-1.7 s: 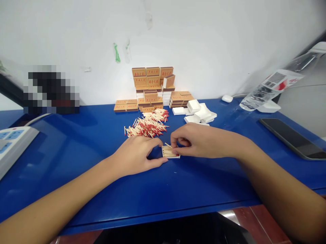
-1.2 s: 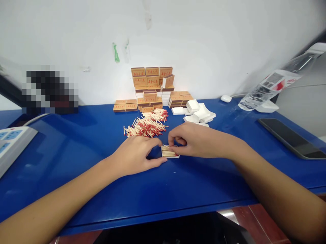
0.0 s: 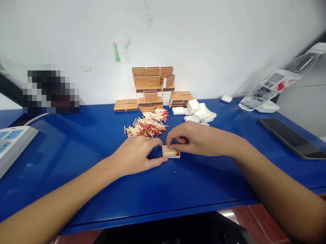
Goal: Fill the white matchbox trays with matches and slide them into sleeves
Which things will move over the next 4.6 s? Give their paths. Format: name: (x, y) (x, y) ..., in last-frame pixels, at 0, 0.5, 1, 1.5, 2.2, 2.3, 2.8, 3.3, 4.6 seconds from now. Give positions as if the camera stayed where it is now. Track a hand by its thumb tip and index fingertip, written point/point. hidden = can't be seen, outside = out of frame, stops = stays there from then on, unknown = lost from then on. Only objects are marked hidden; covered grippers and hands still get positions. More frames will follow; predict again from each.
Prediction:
white matchbox tray: (171, 152) (169, 148) (169, 148) (169, 148) (169, 148) (169, 148) (169, 148) (171, 131) (173, 124)
brown matchbox sleeve: (177, 96) (177, 96) (177, 96) (177, 96) (177, 95) (180, 93) (157, 129) (153, 126) (152, 125)
white matchbox tray: (204, 124) (202, 126) (201, 127) (197, 129) stops
left hand: (165, 159)/(160, 150) (165, 159)/(164, 144) (166, 155)/(162, 141) (161, 148)/(160, 135) (154, 140)/(151, 131) (153, 137)/(149, 128) (157, 138)/(156, 125) (154, 135)/(154, 121) (151, 134)/(153, 119)
right hand: (174, 148)/(172, 152) (186, 126)/(188, 127) (206, 131)/(208, 120) (192, 121)/(195, 118) (178, 104)/(179, 97) (180, 103)/(182, 94) (168, 140)/(163, 124) (180, 139)/(176, 131) (180, 131)/(176, 122)

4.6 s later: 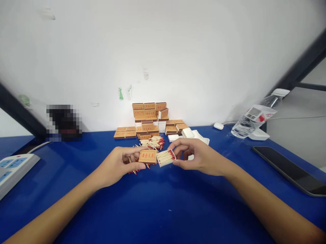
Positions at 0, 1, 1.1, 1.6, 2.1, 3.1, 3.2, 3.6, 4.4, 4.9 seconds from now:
white matchbox tray: (166, 158) (163, 153) (163, 152) (162, 155) hidden hidden hidden hidden hidden hidden
brown matchbox sleeve: (148, 157) (148, 152) (147, 152) (152, 156) (152, 156) (120, 133) (119, 128) (124, 128) (130, 127) (130, 127)
white matchbox tray: (193, 160) (193, 160) (193, 160) (193, 160) (193, 160) (193, 160) (193, 160) (193, 160) (193, 160) (159, 182)
left hand: (146, 166)/(149, 149) (142, 153)/(147, 144) (141, 151)/(147, 144) (147, 154)/(152, 146) (149, 155)/(149, 145) (130, 137)/(128, 130) (127, 132)/(123, 126) (127, 132)/(123, 126) (130, 146)/(129, 147) (160, 197)/(157, 177)
right hand: (173, 165)/(170, 154) (169, 157)/(169, 148) (168, 157)/(168, 148) (165, 160)/(162, 149) (155, 172)/(154, 147) (162, 173)/(151, 169) (162, 173)/(153, 172) (164, 171)/(155, 171) (195, 166)/(194, 158) (165, 193)/(159, 175)

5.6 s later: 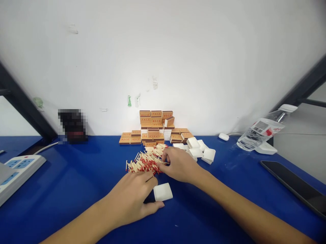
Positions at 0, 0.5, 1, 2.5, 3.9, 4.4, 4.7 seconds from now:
white matchbox tray: (163, 192) (162, 189) (161, 186) (164, 189) stops
bunch of red-tipped matches: hidden (159, 158) (166, 152) (164, 191) stops
left hand: (160, 202)/(154, 191) (159, 199)/(152, 190) (159, 194)/(153, 183) (159, 195)/(159, 187) (158, 195)/(158, 187) (158, 195)/(158, 185) (158, 195)/(152, 190)
right hand: (161, 164)/(165, 163) (157, 159)/(165, 164) (166, 160)/(170, 163) (169, 190)/(168, 193) (173, 188)/(171, 190) (171, 185)/(172, 189) (171, 188)/(160, 189)

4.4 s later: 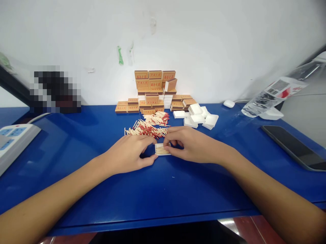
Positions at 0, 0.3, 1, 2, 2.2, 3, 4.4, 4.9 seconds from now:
left hand: (155, 155)/(155, 148) (155, 155)/(149, 152) (154, 155)/(148, 154) (154, 156)/(155, 148) (156, 157)/(156, 149) stops
right hand: (168, 147)/(168, 150) (167, 149)/(157, 150) (170, 149)/(158, 154) (173, 140)/(169, 142) (169, 132)/(173, 134) (177, 135)/(171, 136) (173, 129)/(173, 127) (168, 131)/(170, 132)

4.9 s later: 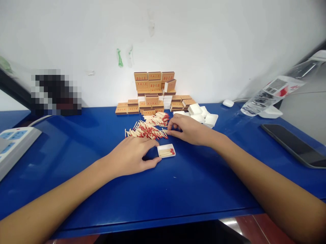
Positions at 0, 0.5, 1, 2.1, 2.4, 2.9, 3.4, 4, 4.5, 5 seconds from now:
bunch of red-tipped matches: (170, 131) (176, 133) (174, 129) (165, 148) (165, 148) (165, 148) (166, 148) (165, 148) (164, 148) (163, 150)
left hand: (159, 158)/(159, 149) (159, 157)/(159, 150) (159, 157)/(159, 148) (159, 157)/(157, 150) (158, 157)/(157, 149) (157, 157)/(157, 149) (157, 157)/(158, 148) (158, 156)/(158, 149) (158, 157)/(155, 152) (157, 156)/(151, 154)
right hand: (168, 132)/(171, 132) (175, 137)/(182, 136) (175, 132)/(181, 132) (170, 148)/(171, 150) (172, 148)/(171, 149) (170, 146)/(169, 147) (179, 146)/(180, 146) (173, 147)/(172, 149) (167, 150)/(167, 151) (170, 152)/(160, 157)

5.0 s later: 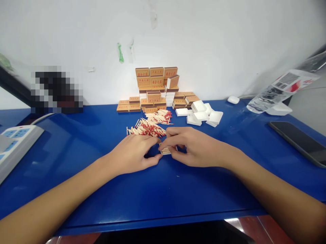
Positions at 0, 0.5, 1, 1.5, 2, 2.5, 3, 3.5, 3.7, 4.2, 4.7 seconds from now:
red-tipped match: hidden hidden hidden (173, 141) (167, 144) (167, 145) (167, 146) hidden hidden hidden hidden
red-tipped match: hidden hidden hidden hidden hidden hidden hidden (168, 133) (170, 135) (168, 147) hidden
left hand: (159, 155)/(153, 153) (160, 155)/(159, 149) (160, 154)/(160, 146) (160, 155)/(160, 147) (160, 155)/(159, 148) (160, 156)/(160, 147) stops
right hand: (173, 151)/(162, 155) (176, 147)/(166, 150) (190, 136)/(190, 137) (179, 143)/(181, 144) (171, 147)/(172, 149) (173, 148)/(177, 150) (172, 146)/(175, 148) (171, 135)/(172, 134) (174, 135)/(176, 137) (174, 149)/(176, 152) (174, 133)/(174, 135)

